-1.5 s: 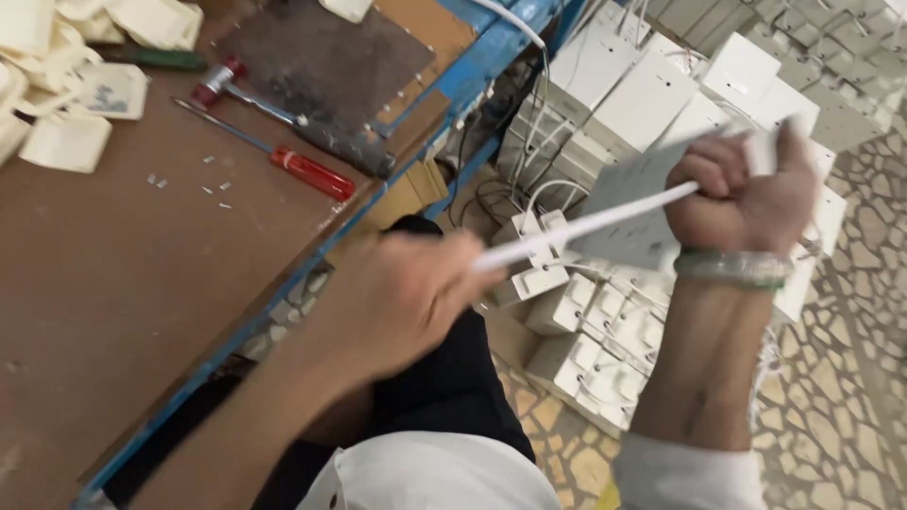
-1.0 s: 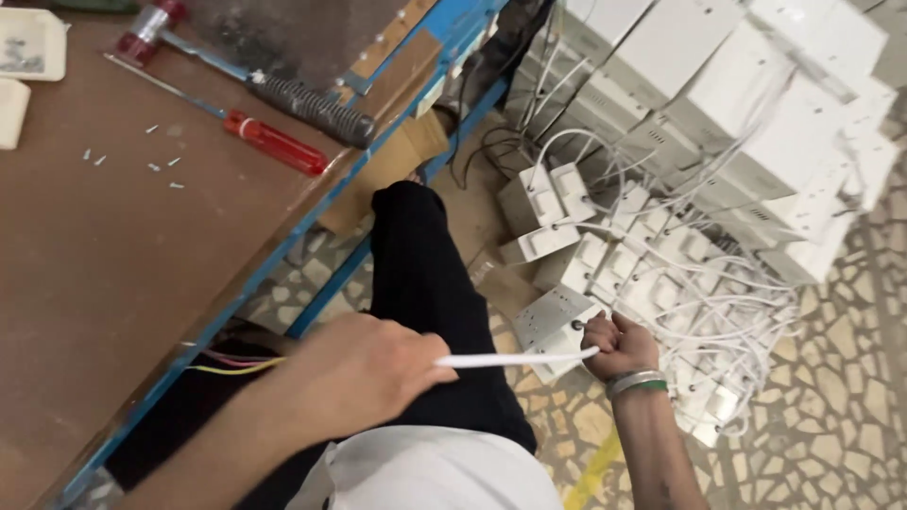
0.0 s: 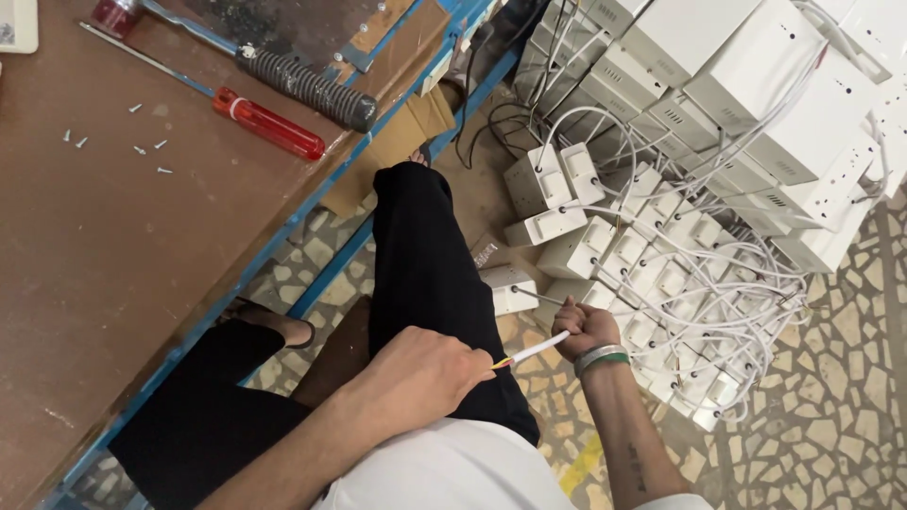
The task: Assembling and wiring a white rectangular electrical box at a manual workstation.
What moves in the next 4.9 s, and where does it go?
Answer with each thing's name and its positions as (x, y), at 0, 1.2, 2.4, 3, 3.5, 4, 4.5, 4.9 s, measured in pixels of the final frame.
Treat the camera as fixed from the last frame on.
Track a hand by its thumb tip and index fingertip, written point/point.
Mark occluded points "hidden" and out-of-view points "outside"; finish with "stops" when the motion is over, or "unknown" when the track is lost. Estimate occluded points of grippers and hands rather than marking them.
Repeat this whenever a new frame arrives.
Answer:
white electrical box with cable: (507, 289) (509, 290) (523, 273) (475, 302) hidden hidden hidden hidden
left hand: (489, 375)/(463, 377) (488, 382)/(463, 388) (445, 372)/(440, 361) (372, 356)/(368, 341) (186, 445)/(175, 430) outside outside outside
right hand: (577, 304)/(573, 299) (566, 271)/(557, 274) (671, 279)/(663, 277) (771, 260)/(781, 238) (422, 178)/(419, 170) (207, 253)/(216, 236) outside outside

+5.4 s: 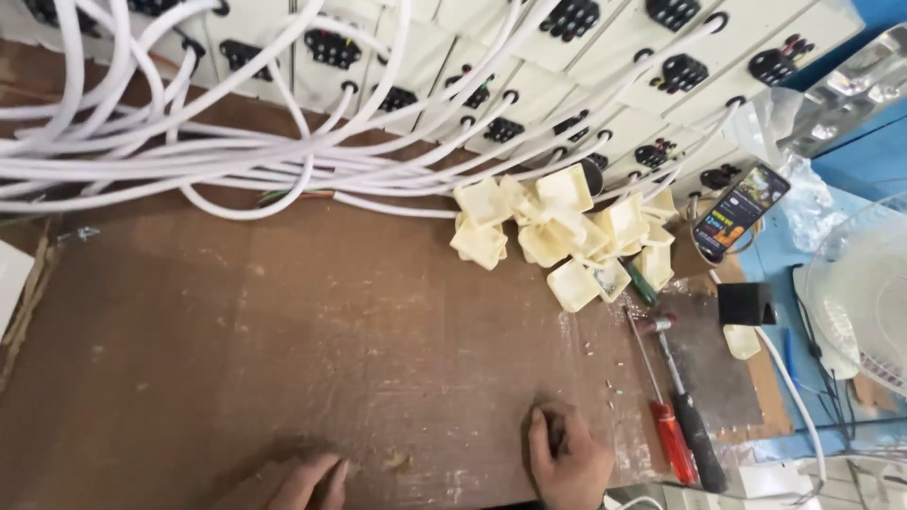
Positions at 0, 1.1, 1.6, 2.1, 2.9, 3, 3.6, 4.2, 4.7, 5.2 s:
white electrical box with cable: outside outside outside outside outside outside (476, 378) outside (561, 458) (561, 458)
left hand: (342, 470)/(331, 460) (270, 509)/(248, 504) outside outside unknown
right hand: (535, 412)/(544, 408) (500, 443)/(508, 432) unknown

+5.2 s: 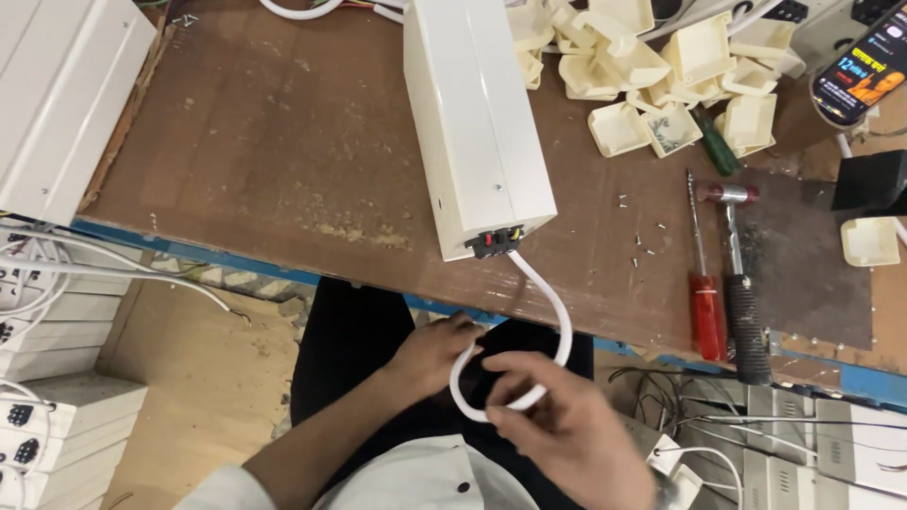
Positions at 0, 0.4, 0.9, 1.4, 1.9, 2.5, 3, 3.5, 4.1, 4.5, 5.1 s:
white electrical box with cable: (475, 125) (475, 125) (475, 125) (475, 125) (475, 125) (490, 129) (497, 140) stops
red-handled screwdriver: (703, 280) (703, 280) (703, 280) (703, 280) (703, 280) (703, 280) (703, 280) (703, 280) (743, 287) (687, 120) (712, 143)
left hand: (477, 356)/(480, 335) (459, 363)/(459, 340) (468, 350)/(465, 343) (471, 335)/(461, 334) (461, 328)/(453, 319) (460, 324)/(456, 320) (470, 326)/(467, 305) (478, 341)/(479, 323) (490, 377)/(489, 362) (495, 388)/(494, 368) (463, 381)/(465, 361)
right hand: (498, 417)/(488, 364) (455, 371)/(463, 329) (477, 329)/(498, 312) (469, 304)/(479, 289) (467, 300)/(501, 274) (459, 262)/(533, 230) (471, 281)/(548, 242) (652, 291)/(697, 264) (728, 297)/(726, 282) (645, 96)/(641, 88) (691, 99)/(688, 67)

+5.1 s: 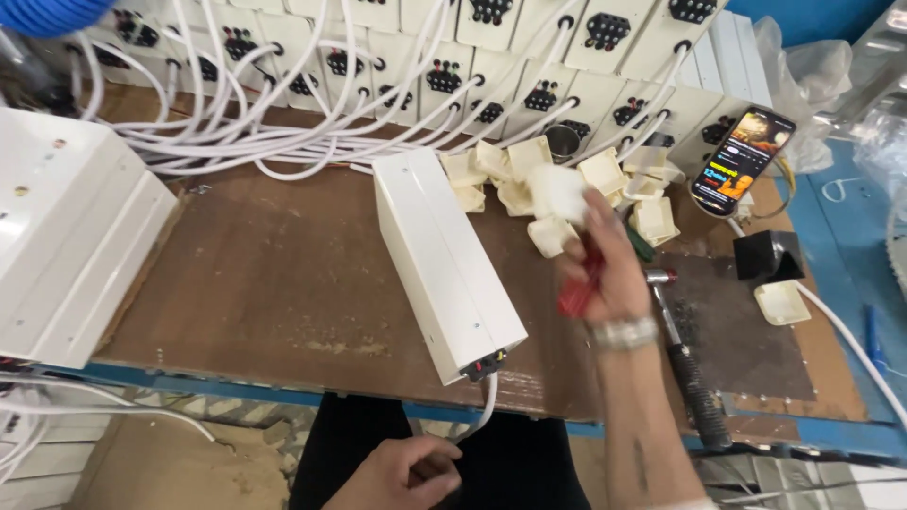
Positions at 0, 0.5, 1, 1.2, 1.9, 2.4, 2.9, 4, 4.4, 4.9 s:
red-handled screwdriver: (595, 255) (598, 459) (696, 370) (690, 363) (678, 343) (678, 343) (678, 343) (481, 465) (467, 458) (465, 462)
cream plastic terminal cover: (558, 193) (514, 454) (485, 468) (484, 471) (481, 476) (483, 493) (500, 493) (349, 405) (344, 395) (343, 397)
small metal screw: hidden hidden hidden hidden hidden hidden (517, 452) (342, 366) (336, 349) (341, 350)
left hand: (452, 481)/(453, 463) (542, 460)/(553, 434) (506, 460)/(516, 451) (496, 439)/(515, 456) (481, 428)/(510, 460) (488, 457)/(510, 459) (503, 445)/(524, 454) (320, 353)/(335, 357) (319, 341)/(337, 350) (323, 344)/(337, 349)
right hand: (589, 223)/(584, 202) (562, 477)/(554, 458) (670, 379)/(688, 354) (666, 375)/(679, 348) (618, 327)/(615, 316) (616, 363)/(613, 354) (522, 462)/(530, 450) (516, 491)/(502, 444) (493, 476)/(488, 437) (493, 473)/(488, 436)

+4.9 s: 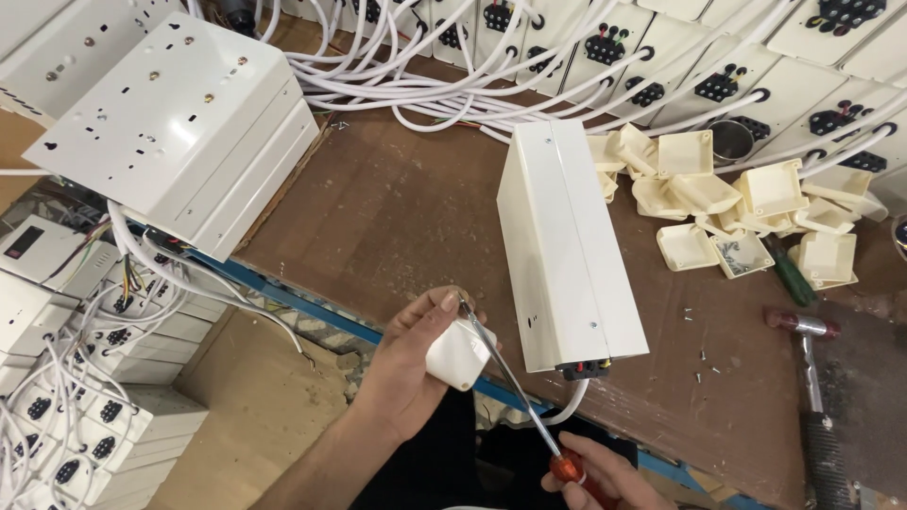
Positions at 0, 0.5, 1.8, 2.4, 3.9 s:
red-handled screwdriver: (560, 459) (561, 477) (685, 485) outside outside
cream plastic terminal cover: (458, 354) (460, 359) (589, 485) (605, 420) (593, 399)
small metal screw: (466, 307) (471, 323) hidden (599, 424) (595, 410)
left hand: (451, 296)/(462, 305) (452, 309)/(469, 314) (596, 473)/(603, 478) (599, 409)/(601, 414) (608, 413)/(593, 399)
right hand: (570, 472)/(572, 433) (556, 488)/(551, 449) (592, 508)/(615, 481) outside outside

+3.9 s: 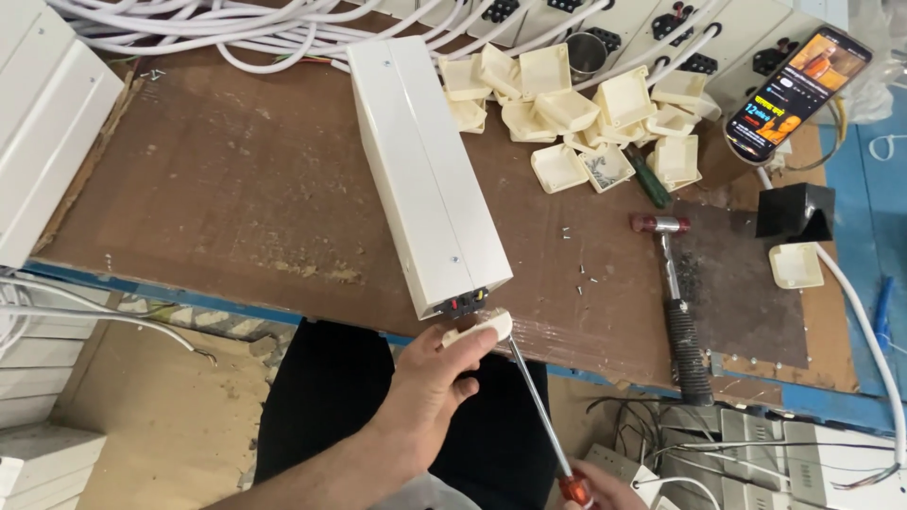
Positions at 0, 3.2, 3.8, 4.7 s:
red-handled screwdriver: (570, 477) (575, 414) (566, 413) (601, 423)
cream plastic terminal cover: (479, 329) (471, 271) stops
left hand: (491, 340)/(482, 328) (470, 284)/(473, 295) (469, 286)/(469, 297) (459, 292)/(473, 302)
right hand: (578, 493)/(567, 461) (603, 411)/(585, 429) (580, 424)/(566, 427) (621, 431)/(608, 430)

